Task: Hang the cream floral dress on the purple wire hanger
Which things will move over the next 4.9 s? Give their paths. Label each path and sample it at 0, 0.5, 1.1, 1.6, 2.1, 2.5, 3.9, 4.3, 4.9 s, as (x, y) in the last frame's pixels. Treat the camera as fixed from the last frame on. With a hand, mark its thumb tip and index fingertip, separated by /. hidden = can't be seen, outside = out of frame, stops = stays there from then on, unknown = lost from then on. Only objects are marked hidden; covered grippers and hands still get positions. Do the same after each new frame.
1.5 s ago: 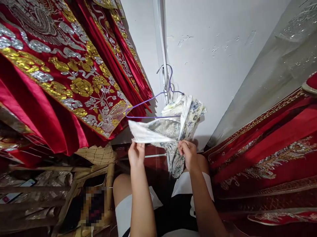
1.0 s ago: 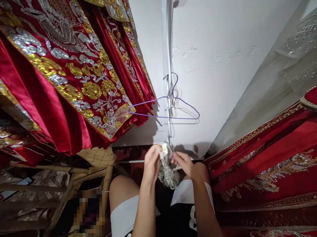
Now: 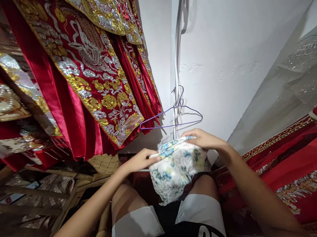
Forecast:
cream floral dress: (176, 168) (170, 160) (179, 147) (180, 148) (181, 149) (187, 143) (168, 155) (166, 154) (163, 149)
purple wire hanger: (174, 115) (174, 115) (184, 114) (183, 113) (182, 111) (190, 106) (176, 117) stops
left hand: (163, 161)/(155, 168) (151, 152)/(150, 149) (157, 123)/(158, 120) unknown
right hand: (186, 143)/(181, 145) (194, 127)/(191, 129) (211, 131)/(215, 116) unknown

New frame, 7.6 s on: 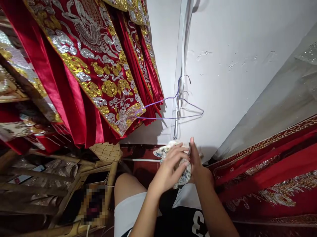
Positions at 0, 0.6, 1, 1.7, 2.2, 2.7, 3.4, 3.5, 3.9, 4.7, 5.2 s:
cream floral dress: (177, 161) (176, 152) (169, 151) (171, 146) (182, 134) (175, 143) (137, 179) (137, 182) (172, 140) (169, 140) (169, 139)
purple wire hanger: (173, 107) (173, 107) (173, 107) (182, 111) (182, 102) (182, 104) (138, 145) (140, 145) (195, 102) (184, 106) (184, 106)
left hand: (186, 160)/(188, 159) (161, 154)/(149, 158) (145, 143)/(140, 143) (151, 120)/(155, 120) unknown
right hand: (189, 135)/(175, 143) (184, 121)/(179, 119) (189, 125)/(187, 127) (204, 132)/(204, 112) (220, 111)/(216, 121) (218, 119)/(206, 122) (169, 150)/(170, 123) (170, 149)/(171, 124) (207, 124)/(216, 105) (182, 156)/(182, 166) (182, 158)/(181, 164)

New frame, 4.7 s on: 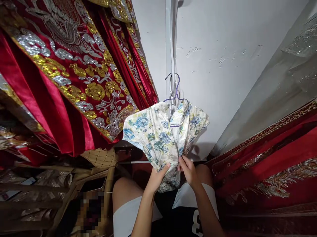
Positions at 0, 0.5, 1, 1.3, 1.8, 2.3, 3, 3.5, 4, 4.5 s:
cream floral dress: (164, 140) (164, 139) (176, 136) (172, 138) (174, 140) (167, 133) (175, 165) (173, 174) (164, 153) (173, 147)
purple wire hanger: (173, 107) (173, 107) (173, 107) (173, 107) (173, 107) (173, 107) (173, 107) (173, 107) (173, 107) (184, 108)
left hand: (169, 162)/(166, 153) (160, 159)/(150, 154) (173, 165)/(174, 167) (176, 167)/(176, 171) (178, 117)/(180, 116) (122, 130)/(124, 130) (178, 162)/(180, 165) (162, 152)/(168, 153) (145, 150)/(137, 156) (152, 122)/(150, 123)
right hand: (178, 156)/(179, 166) (178, 157)/(177, 164) (174, 157)/(175, 164) (178, 109)/(178, 116) (179, 116)/(178, 124) (174, 146)/(174, 153) (181, 144)/(171, 154) (167, 161)/(165, 158) (182, 121)/(177, 121) (191, 129)/(186, 130)

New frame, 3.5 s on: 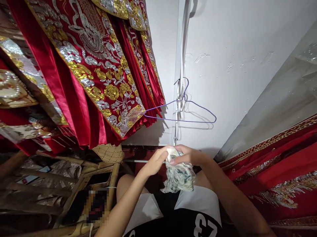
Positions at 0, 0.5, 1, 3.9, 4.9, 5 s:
cream floral dress: (177, 174) (168, 154) (178, 148) (167, 141) (180, 137) (180, 137)
purple wire hanger: (182, 110) (182, 110) (189, 112) (182, 105) stops
left hand: (168, 152)/(173, 153) (151, 149)/(143, 154) (159, 123)/(157, 124) unknown
right hand: (172, 161)/(170, 158) (187, 123)/(183, 123) (196, 132)/(192, 133) (178, 156)/(178, 164) (187, 113)/(187, 122) (188, 109)/(187, 118)

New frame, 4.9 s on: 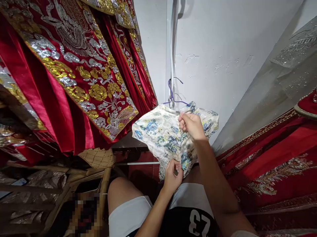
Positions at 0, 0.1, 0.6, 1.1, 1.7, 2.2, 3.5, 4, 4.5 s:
cream floral dress: (172, 137) (173, 136) (172, 141) (169, 137) (176, 149) (167, 168) (171, 146) (175, 138) (170, 142)
purple wire hanger: (172, 104) (172, 104) (172, 104) (172, 104) (172, 104) (172, 104) (176, 111) (171, 104) (170, 106)
left hand: (179, 166)/(181, 168) (181, 166)/(182, 168) (175, 117)/(175, 117) (130, 136)/(133, 139) (155, 149)/(156, 151) (166, 152)/(169, 142) (155, 119)/(156, 116) unknown
right hand: (179, 113)/(179, 122) (179, 109)/(179, 118) (176, 116)/(177, 126) (178, 148)/(179, 158) (177, 159)/(179, 169) (170, 145)/(161, 151) (199, 126)/(196, 112) (211, 113)/(209, 118) (208, 117)/(191, 121)

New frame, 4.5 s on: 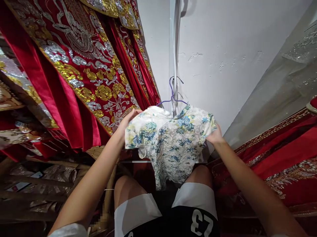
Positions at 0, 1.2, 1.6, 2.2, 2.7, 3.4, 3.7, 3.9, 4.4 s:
cream floral dress: (172, 142) (160, 147) (162, 140) (169, 143) (168, 137) (177, 134) (178, 137) (175, 136) (173, 140)
purple wire hanger: (172, 105) (174, 113) (172, 105) (179, 102) stops
left hand: (137, 108)/(142, 114) (145, 129)/(156, 130) (158, 154)/(156, 148) (166, 167)/(164, 157) (169, 164)/(165, 159) (183, 155)/(183, 154) (180, 115)/(182, 116) (163, 102)/(164, 104) (140, 139)/(142, 135)
right hand: (212, 116)/(194, 120) (195, 131)/(198, 111) (194, 124)/(197, 103) (174, 161)/(177, 169) (172, 161)/(173, 170) (183, 108)/(181, 118) (181, 112)/(180, 123) (176, 128)/(177, 135) (175, 154)/(175, 164)

